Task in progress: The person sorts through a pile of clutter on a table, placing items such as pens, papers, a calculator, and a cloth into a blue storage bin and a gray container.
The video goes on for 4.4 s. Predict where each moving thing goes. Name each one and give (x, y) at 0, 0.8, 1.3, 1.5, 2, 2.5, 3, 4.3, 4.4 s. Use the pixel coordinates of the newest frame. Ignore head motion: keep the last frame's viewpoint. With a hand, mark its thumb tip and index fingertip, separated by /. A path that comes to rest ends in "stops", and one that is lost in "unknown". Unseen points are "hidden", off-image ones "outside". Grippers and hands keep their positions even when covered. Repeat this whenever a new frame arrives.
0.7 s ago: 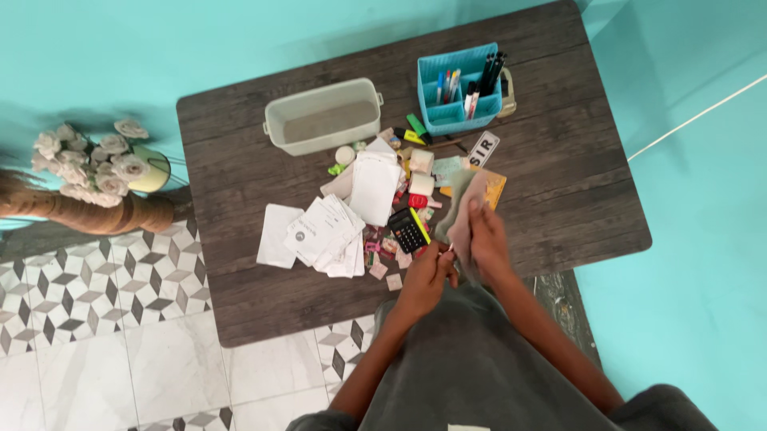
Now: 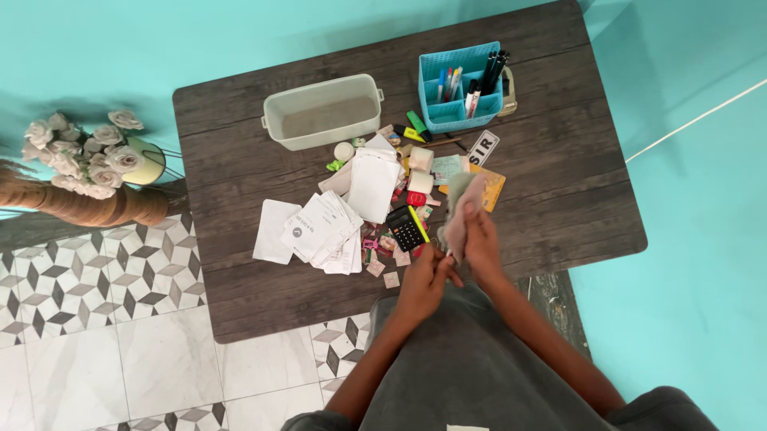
pinkish-gray cloth: (461, 212) (508, 209) (482, 253) (481, 258) (474, 260) (472, 259) (474, 259) (492, 246) (493, 230)
red pen: (447, 254) (445, 217) (418, 155) (427, 112) stops
small pale teal notepad: (448, 169) (448, 169) (448, 169) (448, 169) (448, 169) (448, 169) (448, 169) (453, 185) (453, 185)
left hand: (446, 258)/(441, 261) (433, 245)/(429, 249) (423, 143)/(417, 138) (427, 102)/(419, 98) (428, 95)/(424, 91) (432, 94)/(426, 94) (423, 103)/(420, 100) (442, 179)/(446, 173) (442, 178)/(447, 173)
right hand: (470, 210)/(456, 215) (519, 197)/(510, 207) (489, 241)/(497, 245) (487, 236)/(494, 238) (483, 241)/(489, 241) (480, 240)/(487, 243) (483, 239)/(490, 240) (499, 223)/(504, 217) (497, 192)/(501, 179)

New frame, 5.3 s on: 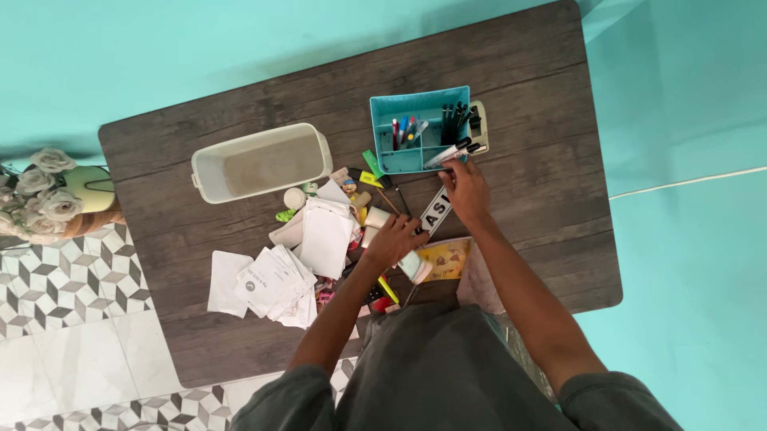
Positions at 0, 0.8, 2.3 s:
small pale teal notepad: (413, 266) (413, 284) (407, 272)
left hand: (413, 242)/(423, 237) (413, 254)/(412, 243) (413, 169)/(409, 153)
right hand: (440, 176)/(446, 167) (457, 214)/(460, 206) (444, 121)/(443, 115)

